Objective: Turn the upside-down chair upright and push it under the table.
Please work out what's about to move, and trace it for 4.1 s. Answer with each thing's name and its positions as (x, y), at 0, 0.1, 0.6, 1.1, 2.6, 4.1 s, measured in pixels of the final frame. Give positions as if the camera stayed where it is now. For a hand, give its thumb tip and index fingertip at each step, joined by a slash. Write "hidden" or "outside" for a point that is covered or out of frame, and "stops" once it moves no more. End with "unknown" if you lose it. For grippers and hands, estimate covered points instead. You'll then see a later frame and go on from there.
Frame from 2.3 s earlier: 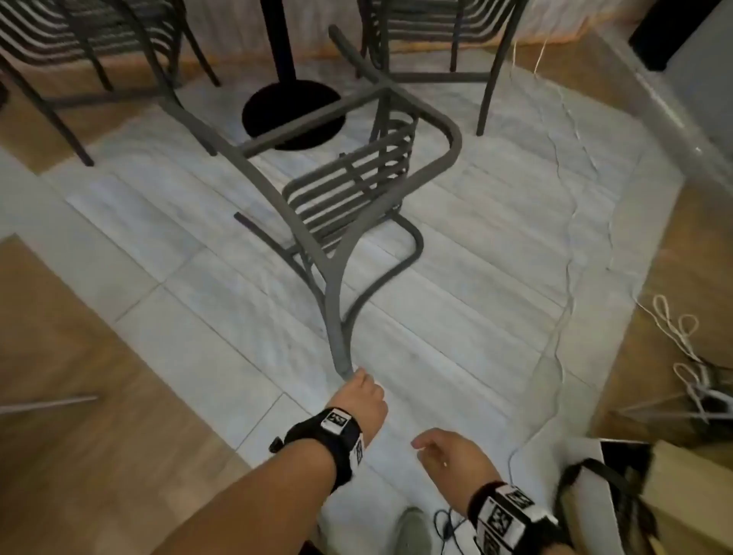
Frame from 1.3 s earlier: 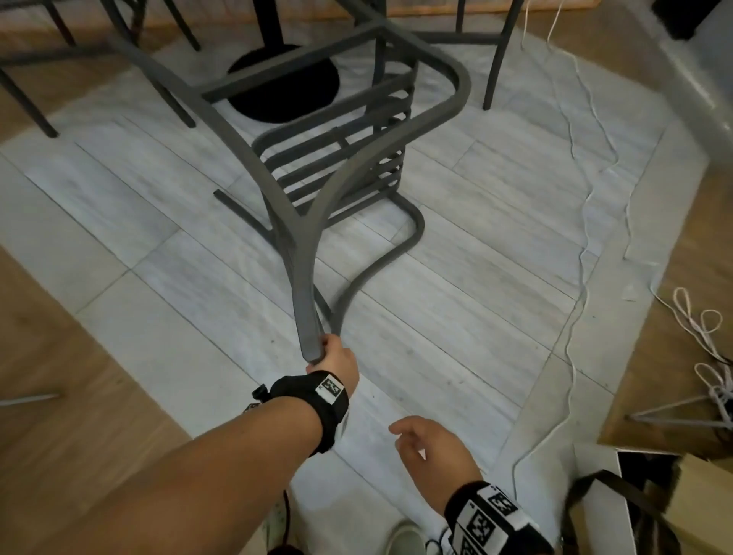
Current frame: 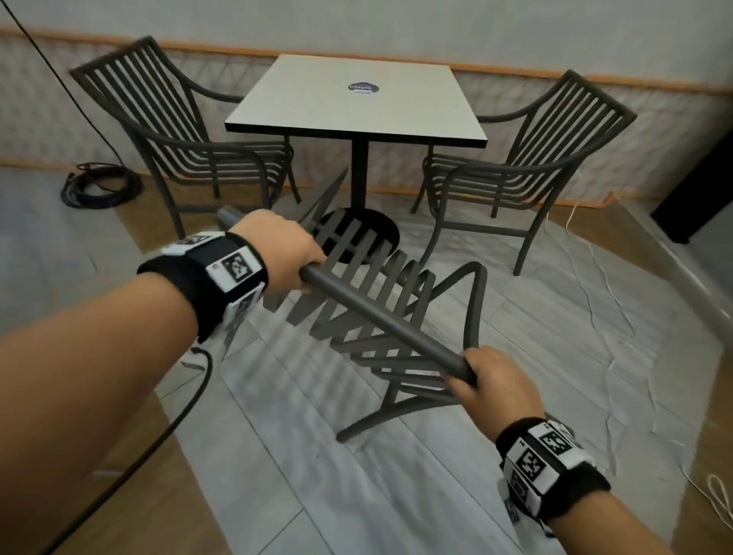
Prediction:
dark gray slatted armchair: (372, 309) (362, 308) (327, 329) (324, 316) (352, 217) (347, 213)
left hand: (313, 281)/(310, 279) (289, 285)/(285, 284) (219, 347)/(220, 343) (229, 327)/(220, 330) (291, 182)/(287, 181) (271, 157)/(272, 158)
right hand: (446, 372)/(454, 379) (436, 359)/(443, 364) (373, 352)/(377, 345) (410, 334)/(411, 335) (402, 187)/(406, 185) (420, 171)/(414, 169)

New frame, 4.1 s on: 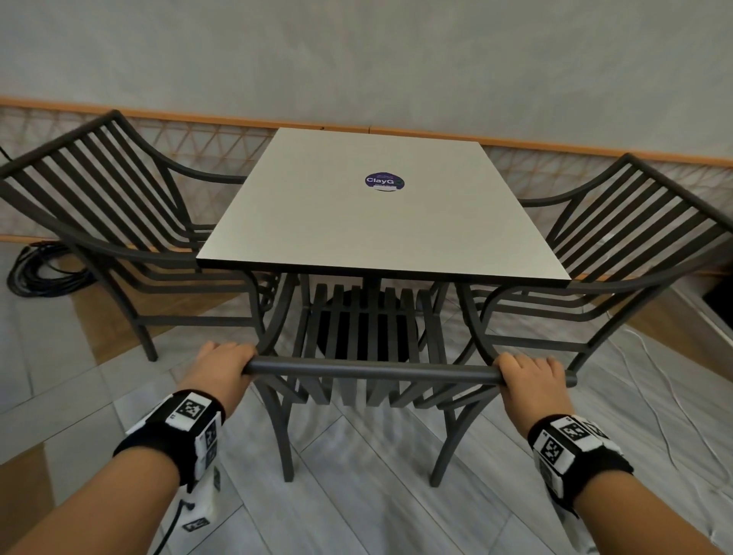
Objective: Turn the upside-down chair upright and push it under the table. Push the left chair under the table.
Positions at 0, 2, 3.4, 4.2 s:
dark gray slatted armchair: (366, 360) (368, 378) stops
dark gray slatted armchair: (149, 246) (149, 246) (149, 246) (155, 232)

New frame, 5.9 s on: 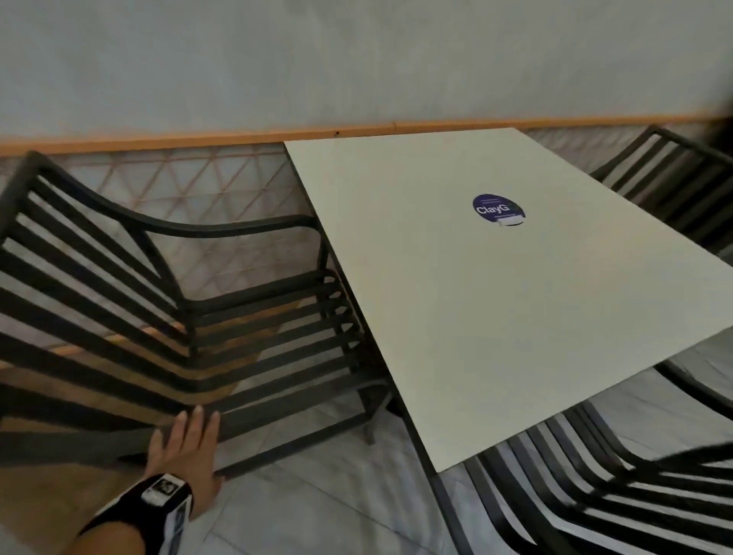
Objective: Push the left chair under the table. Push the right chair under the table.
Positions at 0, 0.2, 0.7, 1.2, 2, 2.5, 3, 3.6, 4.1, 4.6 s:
dark gray slatted armchair: (676, 189) (676, 189) (676, 189) (676, 189) (676, 189) (676, 189) (676, 189) (676, 245) (664, 248) (651, 249)

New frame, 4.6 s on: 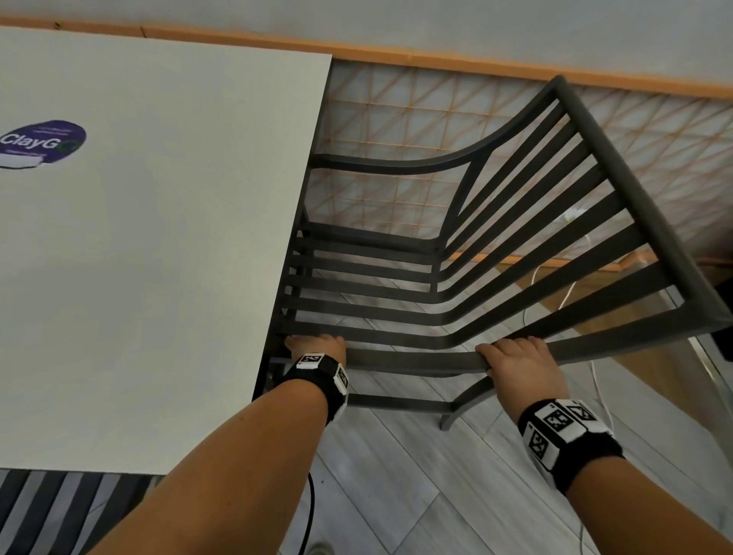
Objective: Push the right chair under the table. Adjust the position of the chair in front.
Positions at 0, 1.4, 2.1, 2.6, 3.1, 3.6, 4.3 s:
dark gray slatted armchair: (63, 509) (63, 509) (63, 509) (63, 509) outside outside outside
dark gray slatted armchair: (441, 292) (457, 292) stops
left hand: (328, 353)/(328, 342) (358, 424)/(361, 376) unknown
right hand: (489, 373)/(476, 344) (451, 429)/(448, 381) outside unknown

